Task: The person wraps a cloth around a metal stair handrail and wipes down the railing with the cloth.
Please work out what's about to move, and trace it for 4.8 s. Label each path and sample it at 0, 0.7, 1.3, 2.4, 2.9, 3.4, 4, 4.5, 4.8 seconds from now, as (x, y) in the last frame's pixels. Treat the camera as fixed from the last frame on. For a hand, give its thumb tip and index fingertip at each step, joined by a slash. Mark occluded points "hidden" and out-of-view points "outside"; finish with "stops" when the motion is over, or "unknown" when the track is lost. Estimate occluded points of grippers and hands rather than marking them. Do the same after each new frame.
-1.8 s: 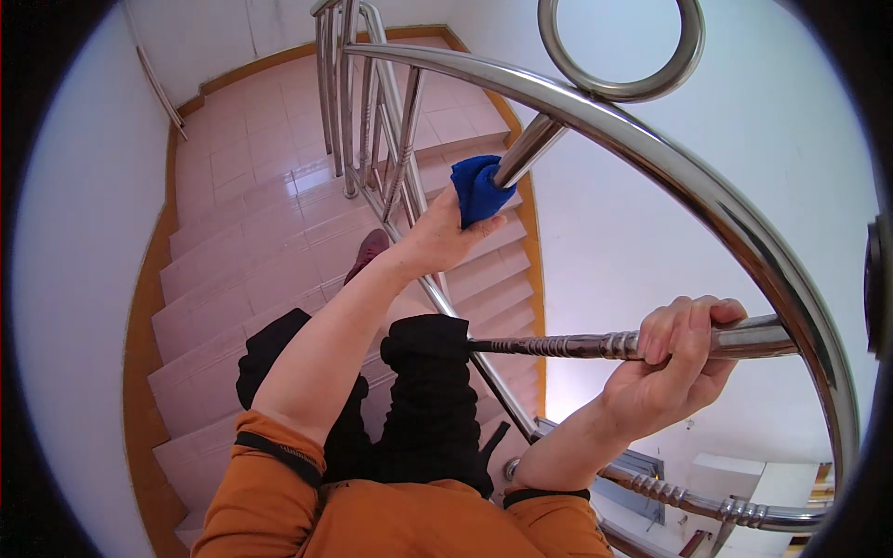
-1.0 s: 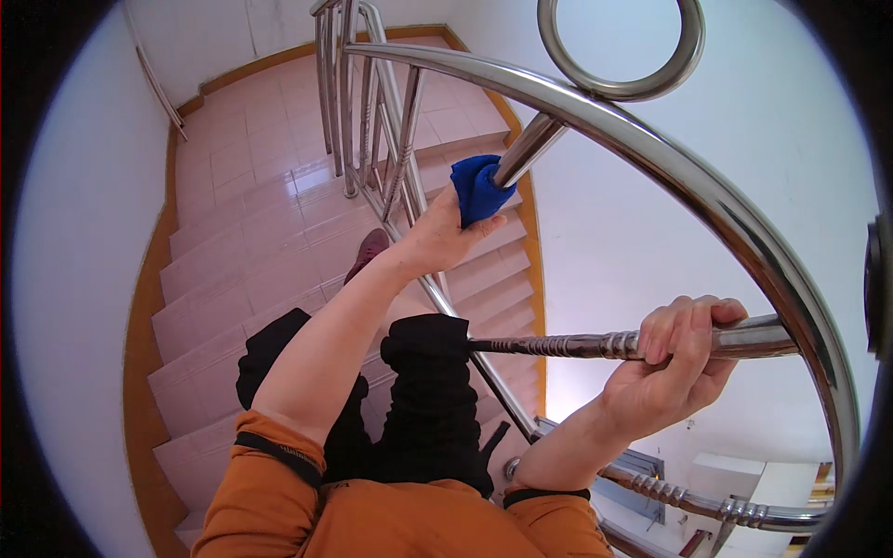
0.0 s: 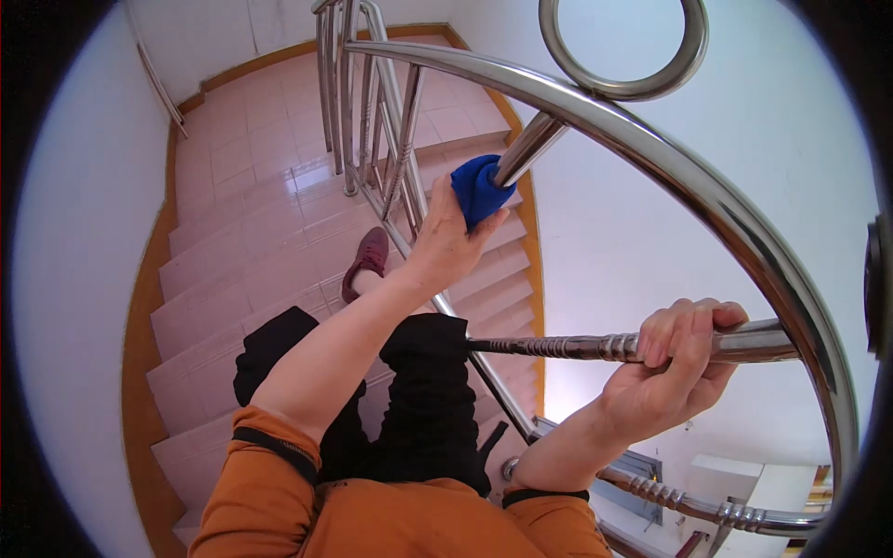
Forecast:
left hand: (498, 213)/(476, 169) (501, 211)/(478, 167) (502, 212)/(489, 168) (501, 219)/(492, 158) (494, 232)/(487, 168) (484, 268)/(489, 176) (482, 262)/(490, 175) (488, 270)/(488, 177) (492, 267)/(490, 175)
right hand: (701, 311)/(717, 298) (700, 310)/(717, 297) (702, 311)/(718, 298) (705, 309)/(714, 290) (550, 325)/(557, 303) (492, 228)/(506, 224) stops

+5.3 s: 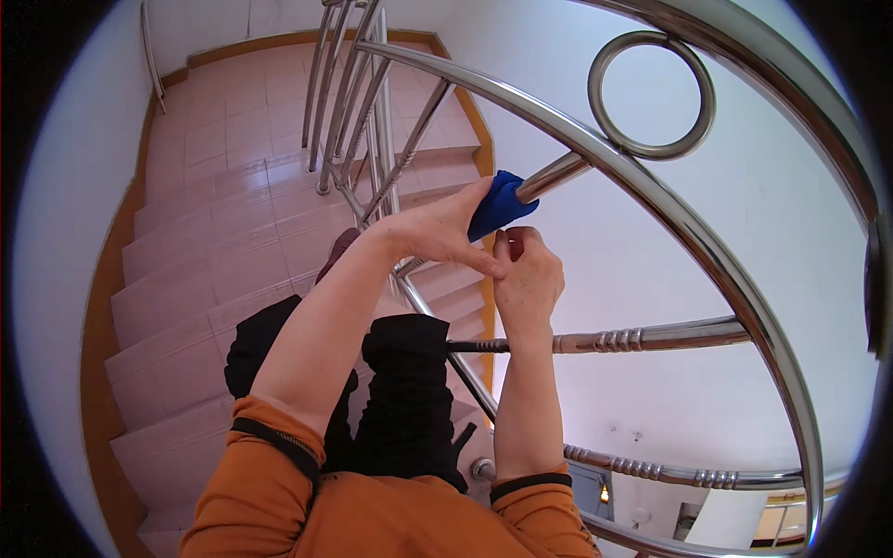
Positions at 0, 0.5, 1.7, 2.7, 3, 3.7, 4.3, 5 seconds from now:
blue cleaning cloth: (500, 205) (501, 201) (480, 218) (513, 198) (506, 203) (492, 212) (501, 208) (493, 211)
left hand: (506, 276)/(504, 193) (511, 240)/(505, 190) (504, 245)/(493, 205) (531, 223)/(517, 189) (525, 230)/(516, 196) (506, 241)/(499, 205) (519, 235)/(507, 195) (506, 239)/(500, 200)
right hand: (505, 238)/(511, 239) (507, 251)/(511, 249) (654, 312)/(649, 317) (656, 313)/(651, 320) (656, 314)/(650, 319) (655, 310)/(648, 324) (657, 318)/(651, 319) (654, 331)/(657, 319)

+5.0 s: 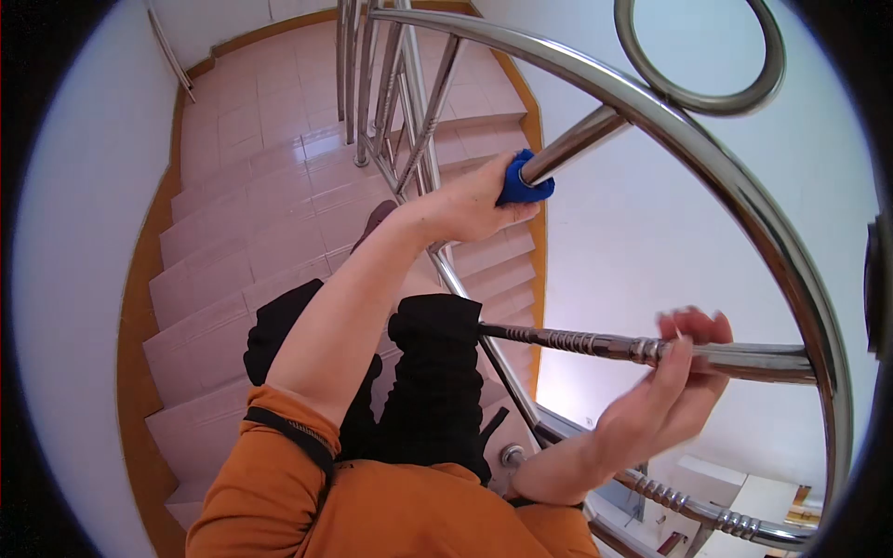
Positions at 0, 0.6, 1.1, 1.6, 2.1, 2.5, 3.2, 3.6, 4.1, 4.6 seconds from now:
right hand: (705, 347)/(709, 330) (347, 277)/(339, 270) (321, 290)/(318, 282) (302, 282)/(299, 273) (284, 279)/(282, 271) (319, 275)/(316, 268) (325, 275)/(322, 269) (327, 277)/(323, 271) (327, 276)/(322, 272) (335, 272)/(328, 267)

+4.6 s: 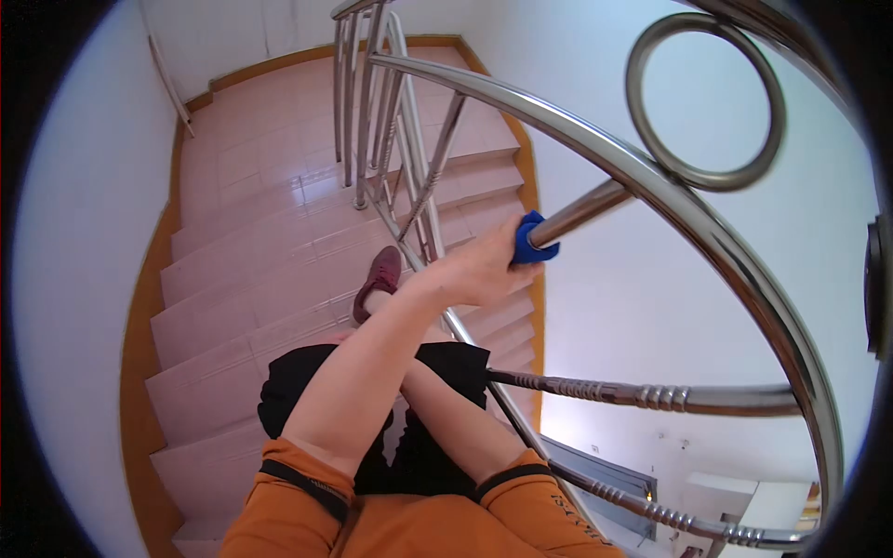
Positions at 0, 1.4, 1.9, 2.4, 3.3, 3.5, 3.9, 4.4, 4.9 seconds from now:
blue cleaning cloth: (532, 241) (525, 244) (526, 243) (556, 224) (561, 223) (540, 237) (527, 243) (554, 226) (528, 241)
left hand: (540, 269)/(533, 227) (537, 271)/(530, 222) (534, 271)/(526, 228) (569, 251)/(553, 210) (575, 250)/(556, 213) (555, 261)/(543, 211) (543, 271)/(532, 227) (570, 254)/(557, 212) (545, 268)/(535, 218)
right hand: (347, 330)/(339, 324) (707, 369)/(691, 389) stops

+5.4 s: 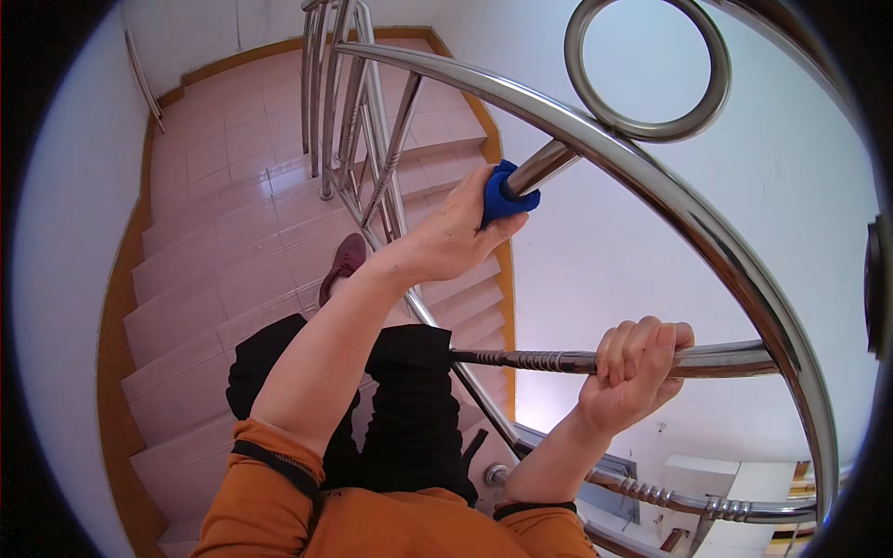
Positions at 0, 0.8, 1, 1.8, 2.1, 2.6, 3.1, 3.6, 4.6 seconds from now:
blue cleaning cloth: (507, 195) (500, 199) (504, 196) (495, 207) stops
left hand: (522, 221)/(507, 172) (512, 227)/(501, 185) (519, 223)/(506, 175) (515, 226)/(492, 197) (516, 227)/(490, 198) (517, 227)/(492, 197) (516, 225)/(490, 197) (516, 226)/(491, 195) (518, 222)/(497, 190)

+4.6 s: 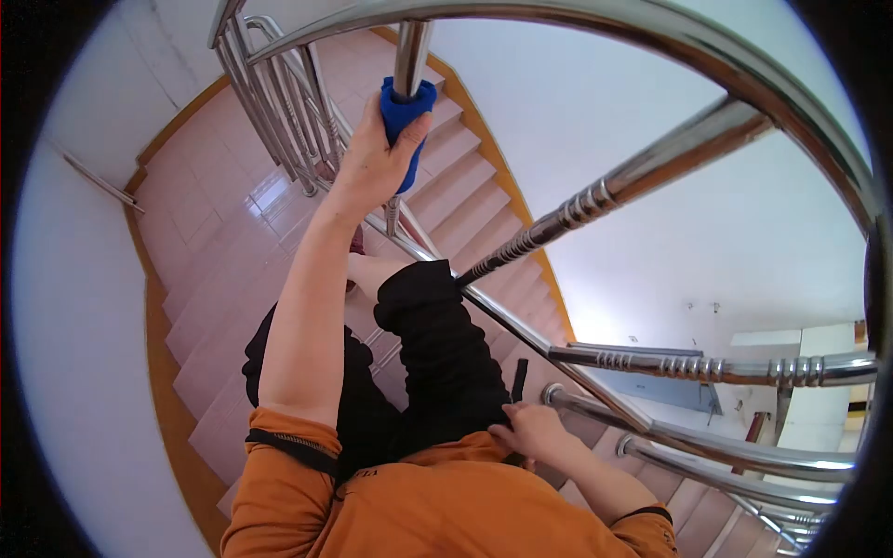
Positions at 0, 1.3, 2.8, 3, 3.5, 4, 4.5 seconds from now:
blue cleaning cloth: (406, 114) (409, 91) (408, 131) (407, 107) (407, 130) (406, 123) (406, 137)
left hand: (428, 115)/(406, 100) (432, 98)/(407, 79) (429, 146)/(409, 116) (433, 124)/(411, 97) (427, 145)/(408, 117) (429, 137)/(405, 107) (427, 152)/(408, 127)
right hand: (496, 423)/(511, 402) (633, 122)/(624, 158) (631, 126)/(618, 149) (630, 127)/(617, 150) (632, 129)/(621, 151) (629, 136)/(620, 161) (631, 132)/(620, 162)

